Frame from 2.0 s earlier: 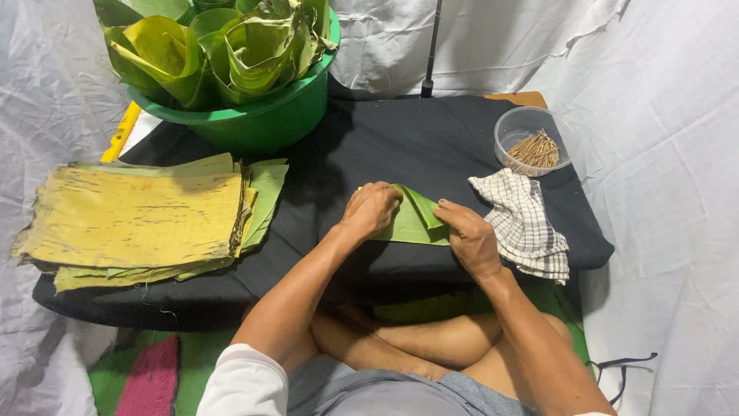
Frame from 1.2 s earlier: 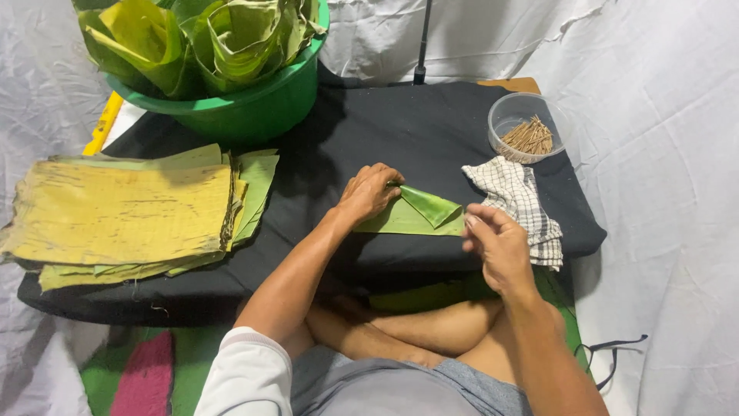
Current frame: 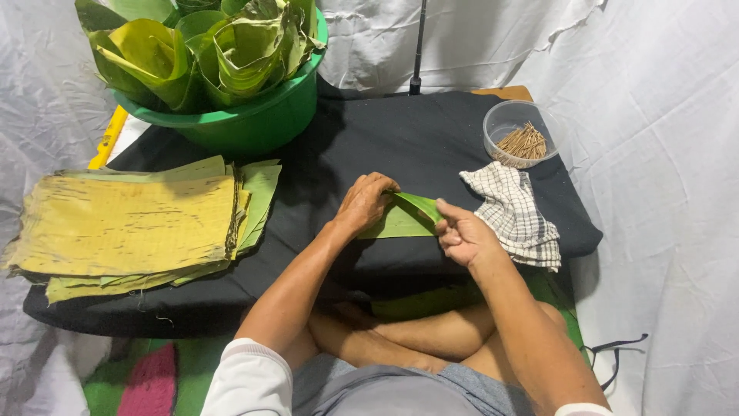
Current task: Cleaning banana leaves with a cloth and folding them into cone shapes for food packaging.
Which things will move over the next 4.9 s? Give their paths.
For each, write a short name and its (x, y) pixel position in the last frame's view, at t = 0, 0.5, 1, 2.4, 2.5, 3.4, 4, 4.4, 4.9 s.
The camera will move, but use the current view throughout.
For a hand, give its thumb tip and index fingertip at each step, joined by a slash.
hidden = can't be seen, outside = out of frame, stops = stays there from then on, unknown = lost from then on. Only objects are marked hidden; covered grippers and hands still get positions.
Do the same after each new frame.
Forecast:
green banana leaf piece: (409, 216) (413, 221) (433, 222) (441, 173) (425, 170) (406, 196) (390, 189) stops
left hand: (391, 200)/(397, 193) (394, 208)/(407, 195) (392, 184)/(414, 191) (425, 226)/(430, 213) (419, 226)/(420, 212) (415, 215)/(404, 150) (405, 199)/(380, 150) (413, 203)/(394, 178) (418, 211)/(395, 189)
right hand: (440, 203)/(439, 209) (444, 217)/(441, 214) (458, 218)/(454, 224) (432, 212)/(430, 191) (430, 215)/(425, 199) (407, 229)/(415, 191) (446, 199)/(430, 188) (423, 218)/(426, 192) (416, 225)/(417, 196)

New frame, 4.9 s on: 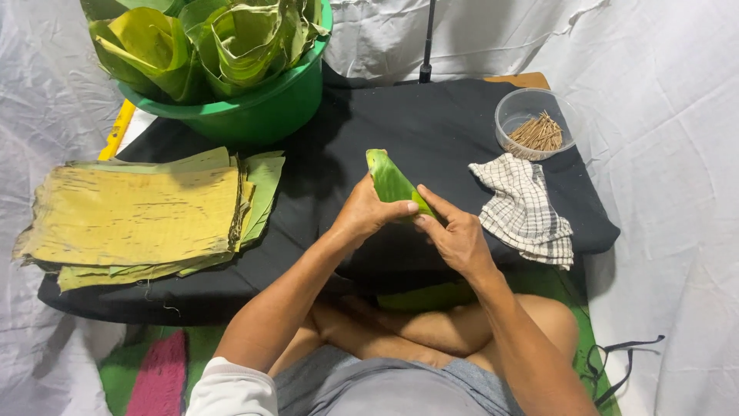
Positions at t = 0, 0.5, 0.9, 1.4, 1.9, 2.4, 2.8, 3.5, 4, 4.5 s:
green banana leaf piece: (394, 184) (392, 181) (403, 176) (421, 160) (447, 159) (446, 159) (440, 164) stops
left hand: (420, 206)/(397, 182) (413, 197)/(390, 178) (425, 198)/(399, 167) (443, 179)/(418, 161) (470, 177)/(448, 160) (467, 174)/(446, 159) (460, 180)/(439, 164) stops
right hand: (420, 220)/(421, 189) (439, 197)/(433, 184) (428, 205)/(435, 180) (495, 184)/(494, 164) (516, 155)/(501, 138) (503, 146)/(501, 144) (492, 134)/(490, 133) (517, 125)/(513, 111) (490, 136)/(490, 134) (515, 128)/(511, 125)

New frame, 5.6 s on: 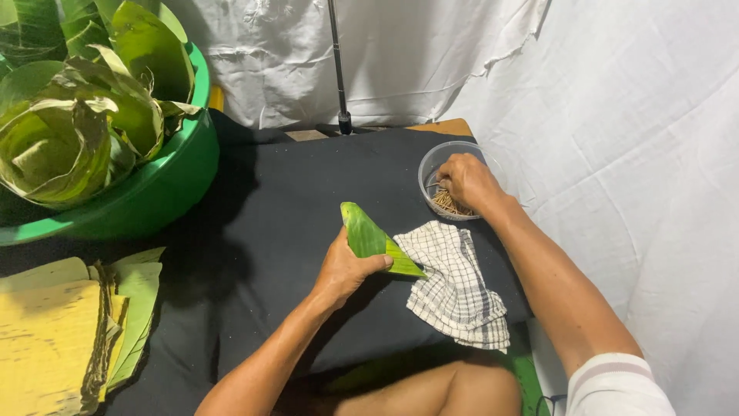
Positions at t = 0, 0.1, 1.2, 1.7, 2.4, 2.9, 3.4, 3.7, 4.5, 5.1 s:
green banana leaf piece: (373, 239) (372, 239) (372, 241) (373, 242) (374, 243) (366, 234) (330, 242) (306, 262) (280, 320) (278, 311)
wooden toothpick: hidden hidden hidden hidden hidden (450, 169) (446, 179) (375, 274) (327, 315) (326, 312)
left hand: (394, 263)/(373, 239) (393, 264)/(372, 240) (394, 265)/(374, 241) (394, 265)/(373, 241) (395, 267)/(373, 242) (390, 257)/(366, 234) (362, 262)/(333, 240) (340, 276)/(311, 258) (312, 337)/(284, 331) (314, 334)/(285, 322)
right hand: (443, 183)/(444, 182) (442, 184)/(446, 182) (445, 178)/(445, 177) (452, 177)/(448, 175) (441, 180)/(444, 180) (455, 167)/(456, 148) (458, 179)/(450, 167) (384, 276)/(379, 266) (332, 323)/(333, 315) (328, 320)/(330, 312)

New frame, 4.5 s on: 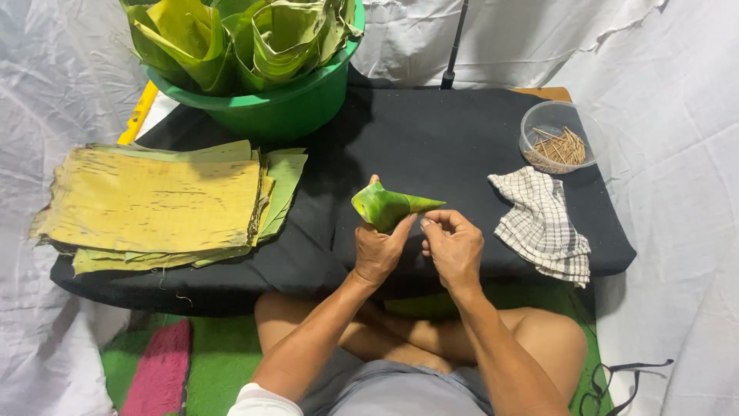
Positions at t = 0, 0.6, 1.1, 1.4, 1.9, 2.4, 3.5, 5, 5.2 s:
green banana leaf piece: (390, 207) (388, 201) (390, 204) (394, 206) (390, 199) (393, 203) (380, 196) (416, 210) (432, 225)
left hand: (423, 212)/(401, 205) (424, 210)/(401, 201) (428, 214)/(404, 199) (424, 217)/(394, 183) (422, 205)/(394, 186) (417, 208)/(378, 185) (411, 209)/(370, 175) (408, 223)/(378, 174) (414, 234)/(409, 196)
right hand: (425, 224)/(426, 218) (421, 222)/(422, 218) (426, 223)/(425, 219) (427, 223)/(426, 218) (430, 217)/(428, 214) (425, 217)/(428, 209) (437, 205)/(454, 201) (433, 208)/(425, 203) (415, 224)/(419, 213)

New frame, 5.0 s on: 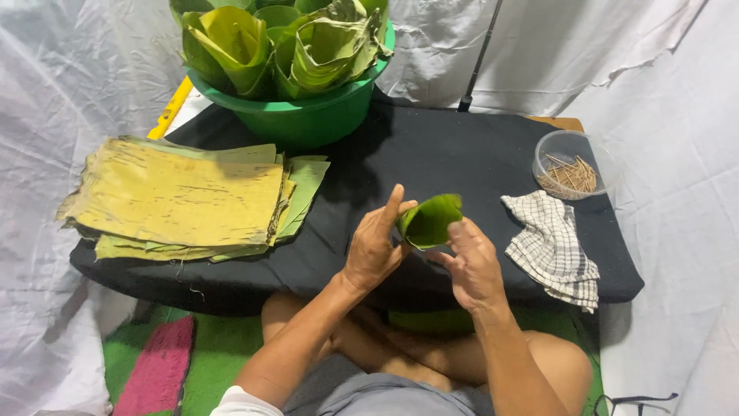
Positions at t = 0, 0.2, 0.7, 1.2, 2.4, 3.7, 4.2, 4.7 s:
green banana leaf piece: (430, 221) (444, 236) (432, 227) (437, 228) (446, 231) (302, 53) outside (229, 9)
left hand: (419, 234)/(397, 184) (425, 245)/(425, 206) (413, 251)/(414, 213) (415, 262)/(416, 221) (395, 228)/(405, 211) (274, 93)/(277, 64) (204, 4)/outside (215, 19)/outside
right hand: (447, 220)/(438, 214) (427, 234)/(432, 224) (463, 224)/(465, 216) (457, 218)/(467, 201) (468, 219)/(464, 195) (327, 59)/(314, 43) outside (252, 6)/outside

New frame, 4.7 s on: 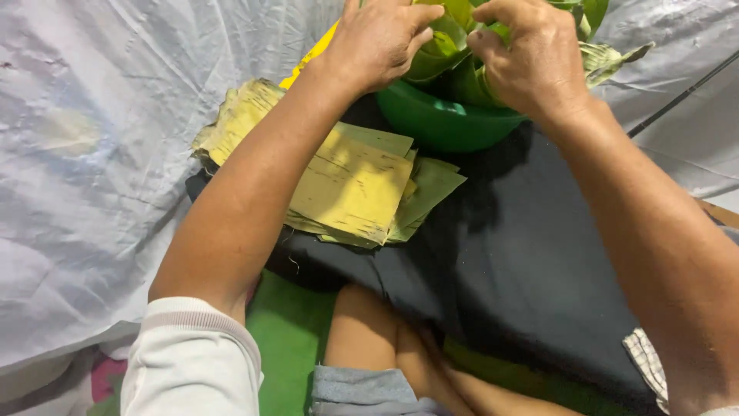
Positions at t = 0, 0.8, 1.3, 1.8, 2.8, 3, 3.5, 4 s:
green banana leaf piece: (445, 25) (432, 41) stops
yellow banana leaf sheet: (329, 173) (315, 168) (314, 167) (351, 174) (547, 274) (559, 283) (591, 302) (612, 305)
white checkered cloth: (647, 364) (647, 364) (647, 364) (647, 364) (653, 338) (651, 352) outside (550, 268)
left hand: (424, 31)/(435, 12) (239, 140)/(225, 113) (228, 135)/(228, 126) (278, 154)/(256, 131) (457, 238)/(464, 216) (465, 243)/(469, 223) (495, 264)/(504, 245) (488, 262)/(497, 248)
right hand: (479, 34)/(482, 13) (386, 205)/(409, 197) (389, 211)/(401, 203) (440, 222)/(446, 218) (631, 342)/(648, 330) (643, 357)/(656, 338) outside (510, 266)/(521, 241)

